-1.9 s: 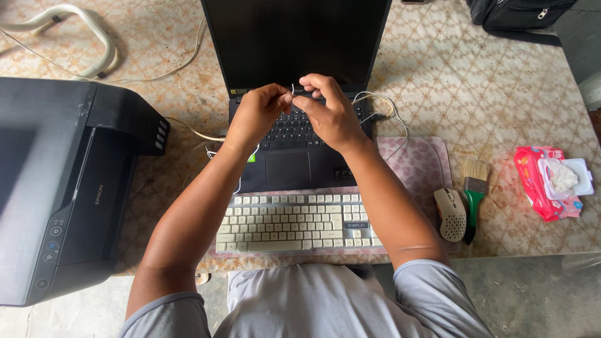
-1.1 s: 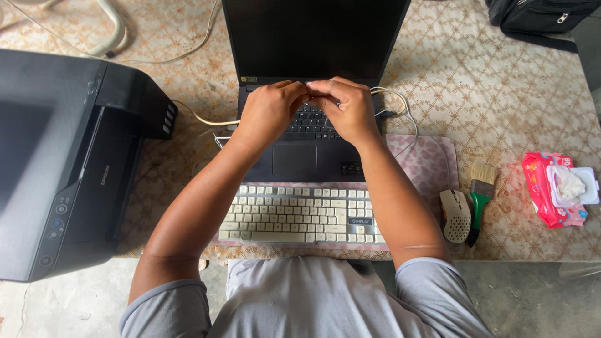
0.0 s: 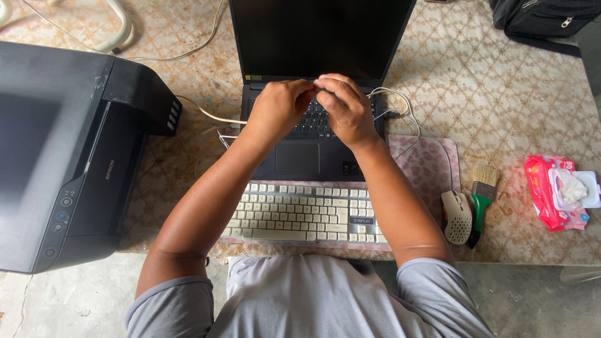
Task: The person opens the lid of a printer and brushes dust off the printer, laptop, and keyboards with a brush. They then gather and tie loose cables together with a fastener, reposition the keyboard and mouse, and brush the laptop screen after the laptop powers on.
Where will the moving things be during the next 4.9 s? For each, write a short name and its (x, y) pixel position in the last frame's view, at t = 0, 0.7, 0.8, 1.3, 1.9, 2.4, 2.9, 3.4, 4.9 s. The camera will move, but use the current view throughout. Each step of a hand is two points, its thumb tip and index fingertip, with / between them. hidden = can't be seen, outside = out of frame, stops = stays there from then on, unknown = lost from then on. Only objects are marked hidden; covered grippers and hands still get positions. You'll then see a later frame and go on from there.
left hand: (310, 92)/(312, 87) (313, 100)/(309, 95) (313, 101)/(308, 95) (313, 102)/(310, 96) (314, 105)/(312, 99) (311, 105)/(308, 99) (307, 102)/(306, 94) (310, 103)/(309, 95) (307, 97)/(311, 95)

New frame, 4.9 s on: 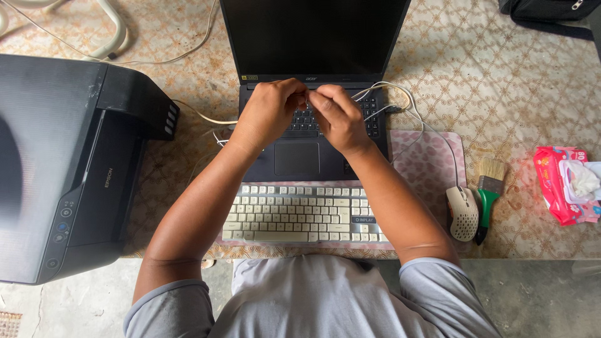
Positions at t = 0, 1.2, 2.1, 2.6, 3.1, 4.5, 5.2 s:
bundle of white and beige cables: (308, 92) (323, 51) (339, 47) (329, 18) outside (202, 21) (191, 49)
left hand: (301, 94)/(305, 92) (228, 58)/(225, 52) (183, 50)/(166, 54) (177, 37)/(178, 33) (190, 29)/(195, 19) (202, 28)/(176, 12) (222, 122)/(218, 111)
right hand: (313, 98)/(310, 93) (395, 58)/(397, 45) (446, 38)/(447, 40) (447, 7)/outside outside (405, 149)/(400, 129) (406, 169)/(405, 165)

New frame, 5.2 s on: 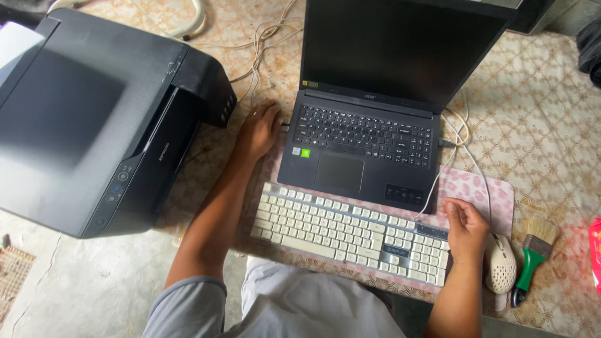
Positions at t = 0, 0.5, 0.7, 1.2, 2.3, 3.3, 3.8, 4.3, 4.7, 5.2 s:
white honeycomb mouse: (500, 263) (500, 263) (500, 263) (500, 240) (482, 225) (484, 223) stops
left hand: (276, 120)/(275, 108) (276, 123)/(278, 114) (278, 125)/(281, 114) (278, 125)/(282, 114) (279, 140)/(296, 135) (276, 134)/(290, 130) (281, 135)/(293, 132) (281, 136)/(294, 131) (282, 137)/(299, 133) (283, 134)/(301, 119)
right hand: (447, 205)/(446, 201) (453, 205)/(447, 203) (467, 213)/(470, 208) (482, 243)/(515, 227) (463, 228)/(493, 217) (469, 226)/(494, 209) stops

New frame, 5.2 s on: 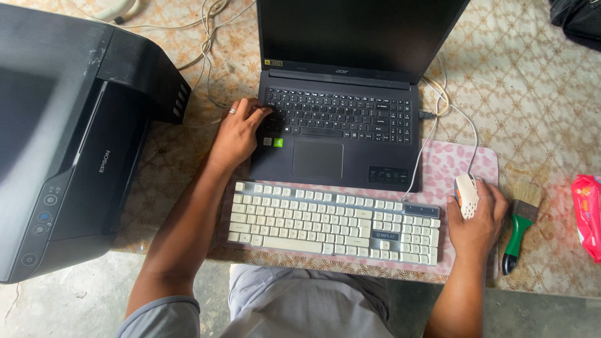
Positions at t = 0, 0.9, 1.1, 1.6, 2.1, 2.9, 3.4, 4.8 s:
left hand: (249, 125)/(268, 106) (248, 123)/(262, 98) (249, 123)/(263, 98) (251, 121)/(262, 96) (250, 122)/(261, 96) (252, 122)/(260, 92) (252, 122)/(260, 93) (271, 145)/(267, 102)
right hand: (449, 199)/(476, 185) (444, 203)/(480, 190) (443, 201)/(471, 187) (444, 200)/(467, 184) (441, 202)/(478, 183) (443, 199)/(466, 183) (442, 200)/(471, 181) (419, 102)/(415, 99)

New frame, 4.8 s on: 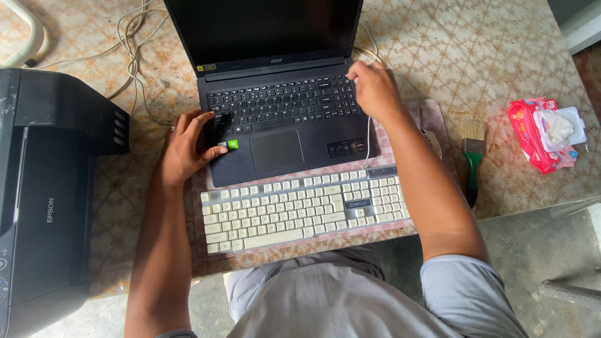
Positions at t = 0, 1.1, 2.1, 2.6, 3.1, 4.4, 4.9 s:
black Acer laptop: (277, 77) (277, 77) (277, 77) (277, 77) (277, 77) (280, 99) (285, 97)
left hand: (228, 154)/(211, 113) (220, 194)/(208, 169) (216, 182)/(211, 165) (214, 194)/(200, 173) (239, 239)/(214, 213) (217, 181)/(210, 149) (217, 170)/(209, 143)
right hand: (357, 76)/(353, 75) (373, 164)/(371, 127) (372, 160)/(372, 129) (386, 169)/(393, 145) (415, 200)/(414, 177) (376, 153)/(371, 128) (373, 148)/(372, 123)

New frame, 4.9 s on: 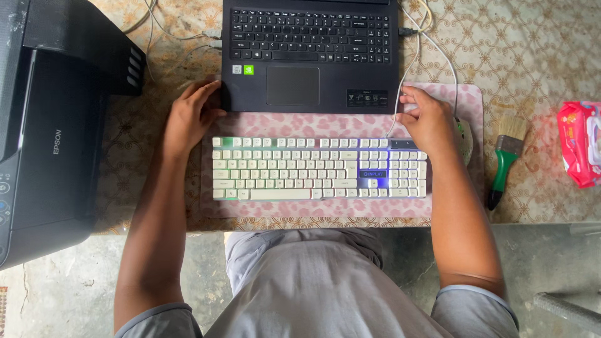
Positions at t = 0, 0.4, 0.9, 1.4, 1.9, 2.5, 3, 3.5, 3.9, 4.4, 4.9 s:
black Acer laptop: (310, 38) (311, 68) stops
white backlit keyboard: (319, 169) (315, 172) (312, 157) (311, 153) (313, 153) (312, 151) (312, 153) (314, 155) (316, 156) (318, 155) (322, 154)
green-handled paintbrush: (504, 158) (504, 158) (504, 158) (514, 156) (551, 192) (420, 150) (412, 160) (394, 160) (387, 177) (359, 176) (312, 222)
left hand: (223, 114)/(217, 82) (232, 224)/(225, 162) (241, 194)/(231, 151) (240, 187)/(230, 142) (249, 190)/(228, 142) (254, 187)/(235, 144) (256, 189)/(236, 145) (254, 191)/(234, 147) (253, 191)/(235, 149) (251, 193)/(228, 145) (251, 197)/(231, 152)
right hand: (397, 117)/(403, 88) (391, 194)/(419, 142) (386, 188)/(414, 141) (494, 193)/(516, 180) outside (410, 147)/(417, 144) (401, 158)/(405, 155) (384, 164)/(388, 159) (378, 177)/(381, 171) (349, 178)/(353, 171) (317, 236)/(311, 231)

